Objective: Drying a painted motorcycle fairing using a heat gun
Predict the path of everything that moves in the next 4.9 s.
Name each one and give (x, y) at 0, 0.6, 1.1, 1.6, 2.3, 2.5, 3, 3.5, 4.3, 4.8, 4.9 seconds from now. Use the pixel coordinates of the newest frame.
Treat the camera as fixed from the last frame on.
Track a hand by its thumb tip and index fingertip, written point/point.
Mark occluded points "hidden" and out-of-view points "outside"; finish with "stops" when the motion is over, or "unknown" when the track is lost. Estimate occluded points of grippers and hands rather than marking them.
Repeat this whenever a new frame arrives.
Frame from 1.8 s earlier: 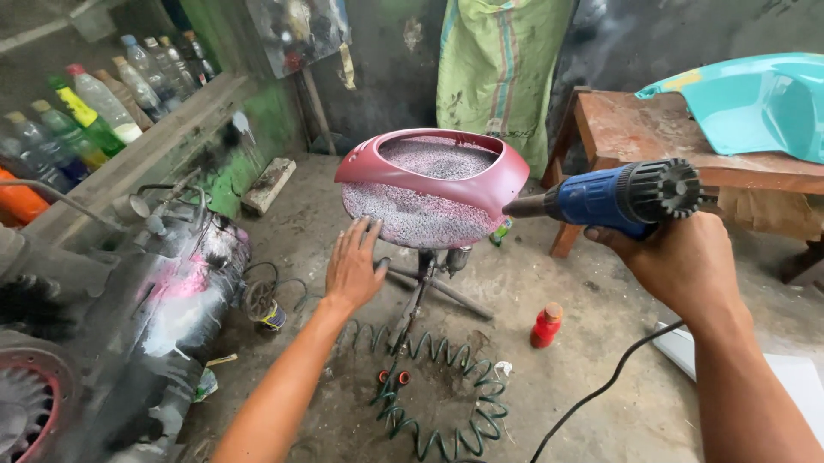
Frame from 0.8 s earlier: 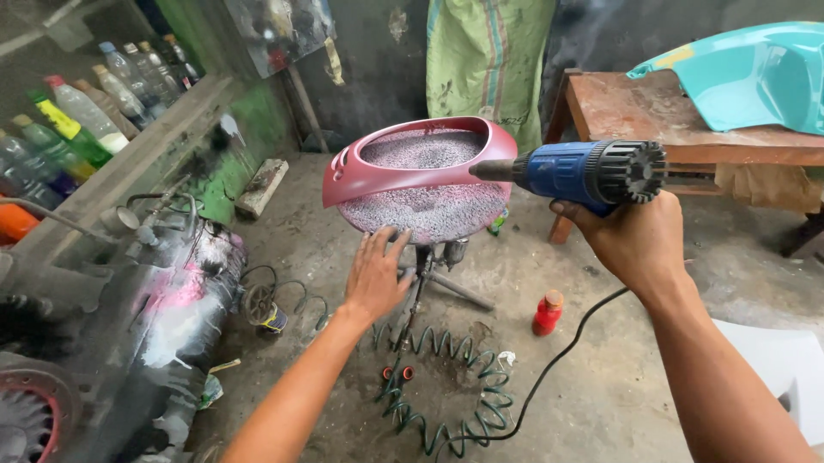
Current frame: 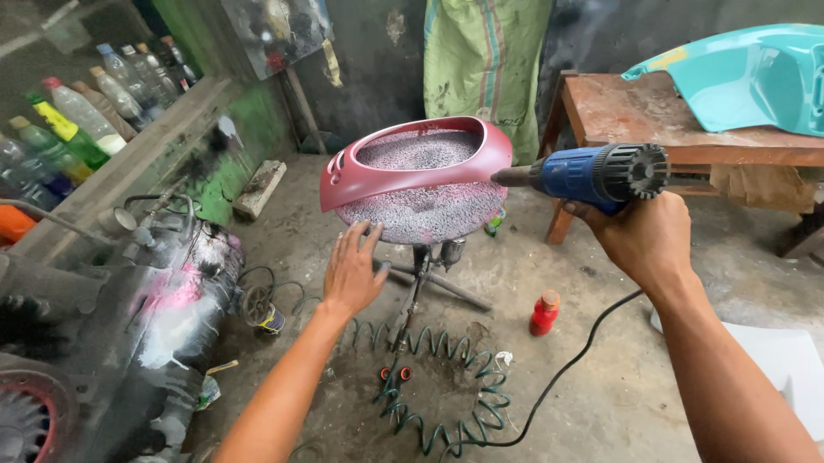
blue and black heat gun: (590, 175) (591, 172) (572, 172) (565, 175) (566, 168) (581, 159) (577, 162) (578, 159) (570, 161) (555, 178) (551, 179)
pink motorcycle fairing: (416, 162) (416, 162) (409, 167) (406, 171) (404, 172) (404, 172) (403, 173) (400, 178) stops
left hand: (387, 269)/(379, 224) (387, 264)/(374, 223) (409, 274)/(401, 232) (425, 280)/(420, 237) (420, 280)/(414, 236) (416, 279)/(410, 236) (428, 284)/(421, 238) (441, 295)/(440, 247) (441, 295)/(439, 248) (456, 299)/(454, 252) (456, 299)/(454, 253)
right hand: (570, 205)/(611, 205) (569, 200)/(608, 200) (554, 202)/(591, 203) (545, 206)/(579, 201) (549, 198)/(582, 194) (560, 188)/(594, 192) (557, 189)/(588, 187) (566, 186)/(582, 193) (564, 190)/(567, 200) (549, 208)/(555, 231) (546, 211)/(552, 230)

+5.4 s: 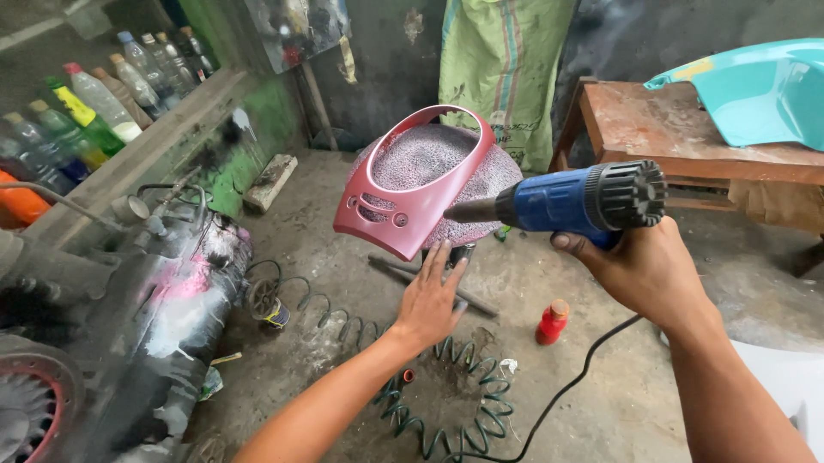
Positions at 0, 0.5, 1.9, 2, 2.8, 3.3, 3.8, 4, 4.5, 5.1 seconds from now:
blue and black heat gun: (569, 202) (565, 214) (590, 201) (591, 206) (570, 236) (511, 275) (496, 308) (494, 326) (498, 344) (614, 213)
left hand: (469, 305)/(465, 258) (468, 304)/(467, 259) (462, 288)/(457, 284) (447, 273)/(443, 275) (348, 232)/(348, 228) (344, 219)/(339, 205) (340, 208)/(344, 199) (339, 205)/(349, 198) (343, 204)/(348, 199) (370, 223)/(364, 214)
right hand: (561, 239)/(591, 225) (561, 255)/(590, 237) (581, 243)/(613, 225) (581, 245)/(598, 199) (564, 280)/(595, 261) (547, 306)/(535, 251) (539, 319)/(516, 276) (537, 328)/(515, 291) (539, 339)/(517, 308) (609, 250)/(634, 217)

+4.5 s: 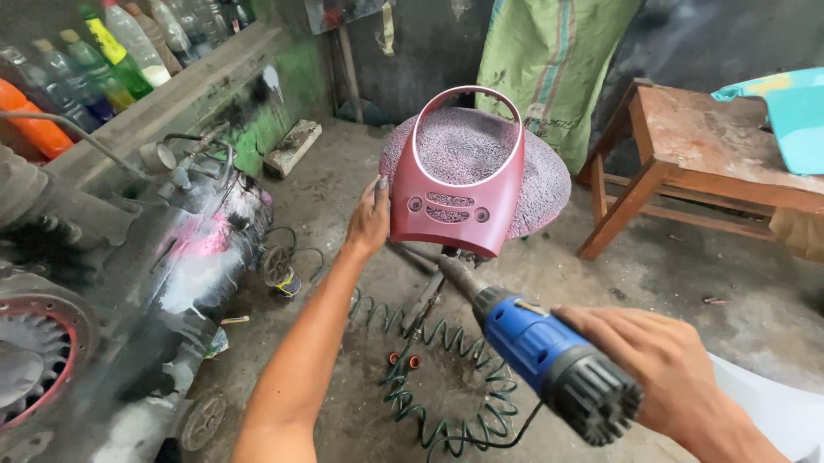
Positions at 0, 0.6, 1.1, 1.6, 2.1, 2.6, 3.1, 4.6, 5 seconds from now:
blue and black heat gun: (538, 350) (684, 228) (707, 197) (716, 226) (691, 239) (697, 243) (649, 269) (681, 250) (685, 244)
pink motorcycle fairing: (457, 171) (470, 172) stops
left hand: (382, 180)/(383, 175) (406, 203)/(398, 193) (406, 229)/(409, 212) (433, 240)/(430, 226) (434, 235)/(428, 224) (435, 241)/(425, 218) (431, 242)/(420, 221) stops
right hand: (584, 350)/(565, 315) (673, 268)/(705, 235) (699, 234)/(715, 240) (702, 269)/(736, 214) (683, 282)/(708, 244) (684, 292)/(717, 257) (647, 319)/(674, 279) (679, 296)/(734, 290) (684, 289)/(742, 288)

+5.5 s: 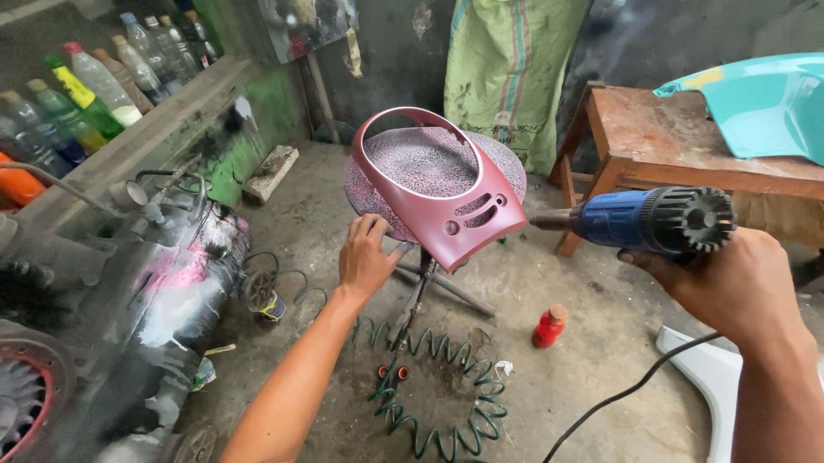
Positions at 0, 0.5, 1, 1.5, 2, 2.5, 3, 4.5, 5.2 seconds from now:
blue and black heat gun: (633, 220) (622, 225) (587, 242) (573, 234) (562, 227) (546, 238) (535, 227) (623, 192) (613, 194)
left hand: (403, 252)/(388, 233) (404, 251)/(388, 233) (406, 253)/(394, 233) (409, 252)/(397, 231) (402, 253)/(400, 230) (404, 254)/(400, 230) (404, 253)/(400, 230) (402, 253)/(399, 229) (415, 259)/(412, 232)
right hand: (635, 262)/(694, 266) (617, 267)/(652, 245) (585, 291)/(616, 255) (573, 277)/(613, 264) (557, 268)/(599, 259) (548, 279)/(584, 266) (534, 268)/(571, 252) (610, 229)/(658, 236) (599, 231)/(638, 220)

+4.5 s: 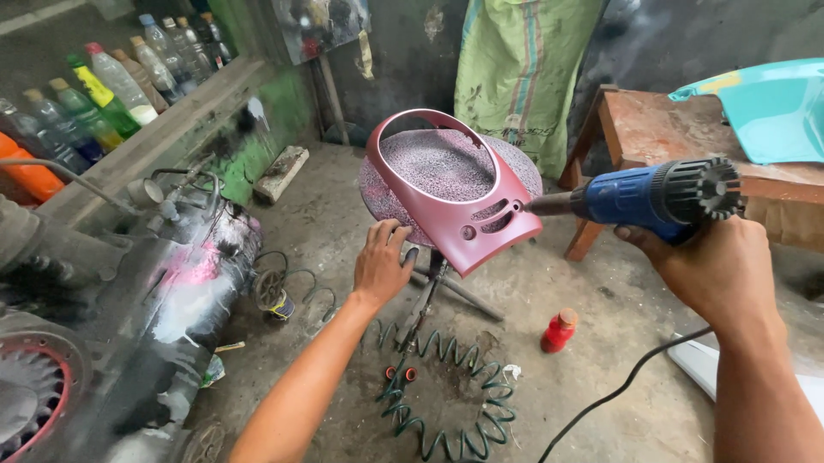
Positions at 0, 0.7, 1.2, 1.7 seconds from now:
blue and black heat gun: (639, 197) (629, 198) (618, 201) (615, 201)
left hand: (412, 255)/(409, 230) (425, 261)/(422, 234) (451, 270)/(450, 242) (418, 261)/(417, 230)
right hand: (625, 234)/(674, 241) (613, 235)/(653, 224) (605, 240)/(646, 213) (601, 238)/(643, 208)

